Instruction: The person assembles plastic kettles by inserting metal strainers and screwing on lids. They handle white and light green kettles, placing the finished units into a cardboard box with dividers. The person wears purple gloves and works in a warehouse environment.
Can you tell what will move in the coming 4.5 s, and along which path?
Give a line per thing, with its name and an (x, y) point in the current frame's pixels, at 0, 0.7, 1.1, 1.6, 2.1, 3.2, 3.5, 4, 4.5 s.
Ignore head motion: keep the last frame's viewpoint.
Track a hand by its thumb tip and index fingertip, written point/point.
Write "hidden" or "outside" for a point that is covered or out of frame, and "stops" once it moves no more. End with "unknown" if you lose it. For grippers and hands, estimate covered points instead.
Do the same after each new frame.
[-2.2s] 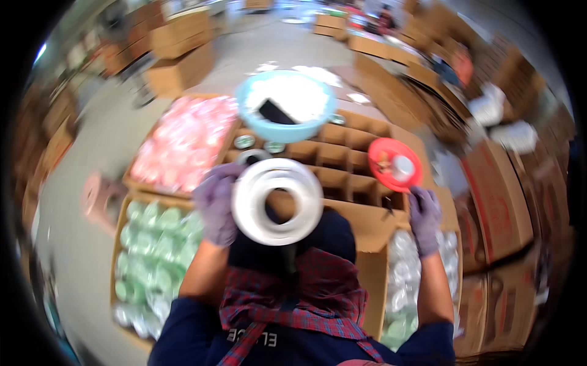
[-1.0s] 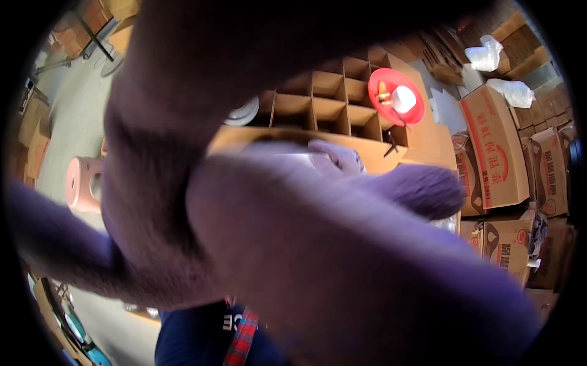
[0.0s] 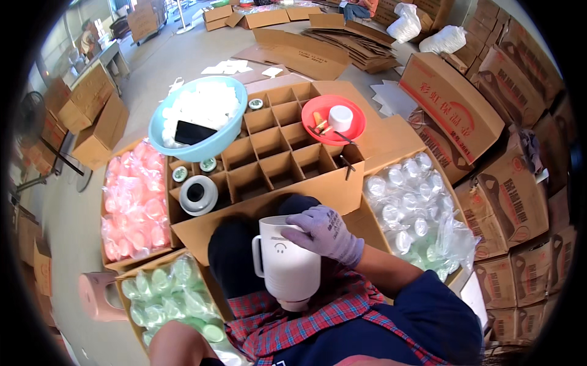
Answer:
white kettle body: (290, 261) (283, 254) (274, 241) (274, 241) (274, 241) (301, 261) (315, 277) (352, 258) (310, 239)
white kettle base with black center: (198, 195) (198, 195) (198, 194) (187, 200) (192, 196) stops
blue basin of white stoppers: (198, 117) (198, 117) (208, 117) (239, 100) (245, 108) stops
silver glass liner: (208, 166) (208, 166) (208, 166) (208, 166) (204, 164) (329, 211) (334, 233) (340, 266) hidden
right hand: (287, 234)/(292, 222) (240, 161)/(234, 134) (243, 134)/(240, 126) (263, 127)/(257, 110) (202, 168)/(203, 153) (338, 210)/(315, 179) (351, 268)/(345, 242) (346, 253)/(343, 233) (348, 225)/(336, 217)

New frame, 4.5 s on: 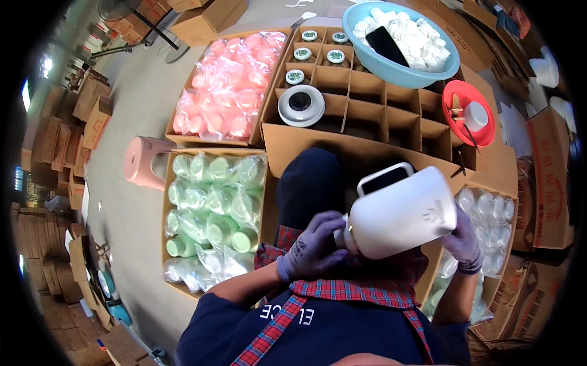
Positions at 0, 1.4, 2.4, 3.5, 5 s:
white kettle body: (400, 215) (378, 203) (371, 213) (366, 242) (358, 259)
white kettle base with black center: (301, 105) (379, 179) (378, 183) (395, 238) (385, 273)
dark metal T-wrench: (460, 165) (460, 165) (460, 165) (460, 165) (392, 288)
left hand: (345, 251)/(346, 218) (349, 182)/(367, 180) (346, 164)/(355, 151) (369, 212)/(368, 212) (364, 249)/(351, 243)
right hand: (438, 226)/(432, 209) (397, 216)/(385, 190) (388, 248)/(390, 179) (393, 255)/(395, 234) (393, 290)/(402, 280)

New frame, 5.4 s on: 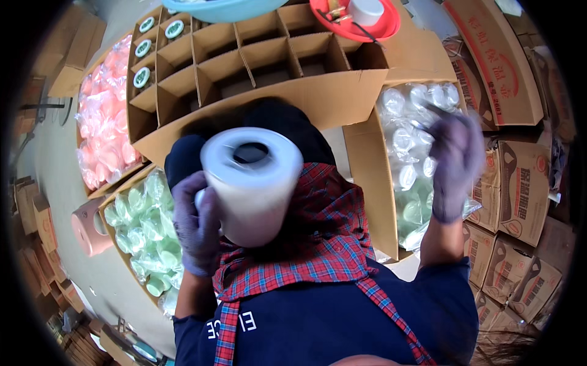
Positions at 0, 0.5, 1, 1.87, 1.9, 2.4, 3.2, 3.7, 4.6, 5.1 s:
white kettle body: (249, 201) (245, 174) (257, 198) (257, 176) (258, 175) (256, 181) (263, 184) (263, 204) (256, 216) (256, 216)
white kettle base with black center: (251, 157) (188, 143) hidden hidden hidden hidden hidden hidden hidden hidden
white cup lid: (365, 10) (365, 10) (365, 10) (365, 10) (365, 10) (365, 10) (263, 134) (265, 126) (227, 155) (227, 155)
silver glass liner: hidden hidden (268, 190) (254, 143) (256, 143) hidden hidden hidden hidden hidden
dark metal T-wrench: (433, 119) (368, 72) stops
white stopper: hidden hidden hidden outside (235, 58) (256, 132) hidden hidden hidden hidden
clear plastic bag: hidden hidden hidden hidden hidden hidden hidden (172, 303) (178, 278) (65, 248)
left hand: (219, 199)/(210, 186) (241, 221)/(214, 213) (243, 245)/(230, 234) (226, 203)/(227, 197) (227, 202)/(228, 198) (230, 205)/(230, 192) (249, 205)/(239, 202) (316, 223)/(296, 200) (179, 259)/(171, 266) (96, 239)/(43, 203)
right hand: (410, 126)/(404, 123) (353, 103)/(365, 71) (283, 235)/(264, 152) (247, 3)/outside (245, 38)/(224, 18) (281, 174)/(250, 130) (266, 151)/(262, 99) (268, 124)/(260, 99) (322, 53)/(307, 41) (112, 103)/(122, 97)

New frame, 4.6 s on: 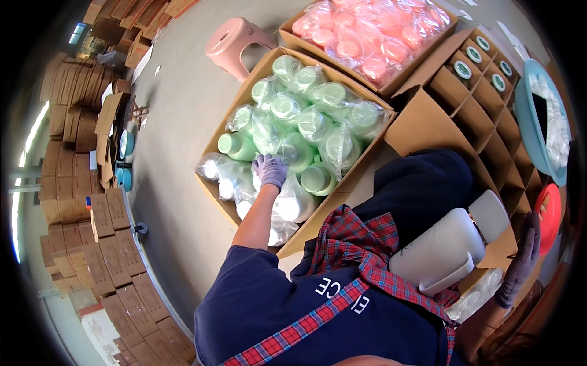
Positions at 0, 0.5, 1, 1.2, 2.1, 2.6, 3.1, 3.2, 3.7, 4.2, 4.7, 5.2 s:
white kettle body: (438, 252) (438, 252) (438, 252) (438, 252) (438, 252) (444, 252) (359, 217) (293, 178) (254, 157) (255, 162) (242, 160) (242, 160)
white cup lid: (489, 216) (489, 216) (489, 216) (489, 216) (489, 216) (497, 220) (292, 167) (224, 157) (253, 144) (250, 155) (237, 156) (237, 156)
clear plastic bag: (268, 169) (537, 180) hidden (547, 180) (495, 240) (470, 258) (333, 212) (271, 178) (252, 153) (254, 160) (242, 159) (242, 159)
left hand: (288, 161)/(273, 154) (507, 180)/(519, 77) (525, 130)/(523, 122) (493, 140)/(497, 135) (414, 239)/(420, 234) (430, 254)/(430, 236) (320, 233)/(326, 213) (274, 204)/(274, 190) (262, 173)/(261, 175) (268, 170)/(268, 174) (237, 141)/(226, 131) (239, 141)/(235, 134)
right hand: (533, 234)/(534, 216) (539, 147)/(533, 141) (521, 168)/(556, 144) (529, 188)/(535, 180) (450, 275)/(457, 271) (399, 299)/(402, 285) (414, 291)/(419, 275) (420, 279)/(425, 263) (414, 265)/(417, 244) (415, 258)/(420, 239) (418, 254)/(421, 239) (412, 250)/(416, 238)

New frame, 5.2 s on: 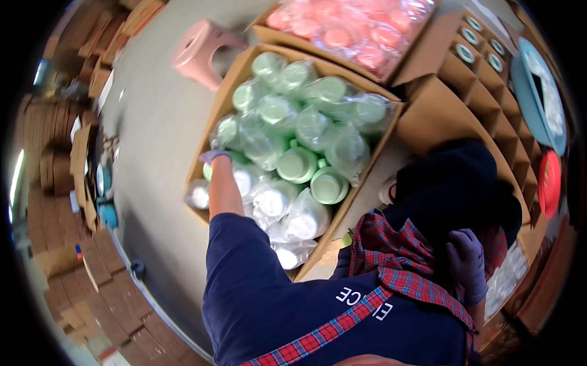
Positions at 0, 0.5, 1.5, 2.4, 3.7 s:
light green kettle body: (225, 165) (271, 180) (503, 253) (510, 224) (510, 224)
light green kettle base: hidden hidden (534, 225) (530, 162) (530, 132)
left hand: (234, 155)/(227, 148) (364, 155)/(369, 132) (484, 221)/(507, 187) (532, 159)/(530, 141) (530, 146)/(525, 113)
right hand: (450, 249)/(452, 235) (434, 260)/(438, 248) (527, 223)/(530, 225) (548, 157)/(537, 143) (533, 149)/(544, 136)

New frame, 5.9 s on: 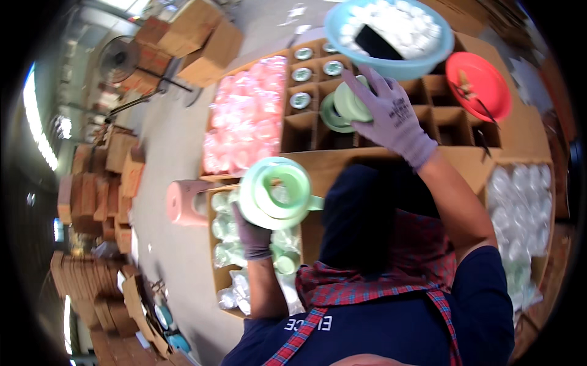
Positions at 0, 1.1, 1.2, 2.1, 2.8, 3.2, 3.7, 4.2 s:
light green kettle body: (275, 193) (309, 206) (313, 207) (326, 225) (361, 266) (365, 266) (361, 276) (358, 278)
light green cup lid: (354, 99) (341, 106) stops
dark hooked scraper blade: (486, 110) (486, 110) (486, 110) (486, 110) (486, 110) (488, 105) (454, 234) (425, 267)
left hand: (266, 209)/(249, 193) (258, 197)/(294, 172) (259, 196)/(296, 173) (305, 187)/(342, 187) (340, 251)/(375, 224) (358, 234)/(399, 234) (359, 261)/(384, 237) (370, 252)/(391, 250)
right hand: (357, 122)/(346, 76) (355, 247)/(326, 196) (357, 243)/(331, 189) (339, 283)/(340, 210) (399, 246)/(404, 195) (485, 93)/(487, 93) (468, 256)/(455, 245) (452, 272)/(435, 262)

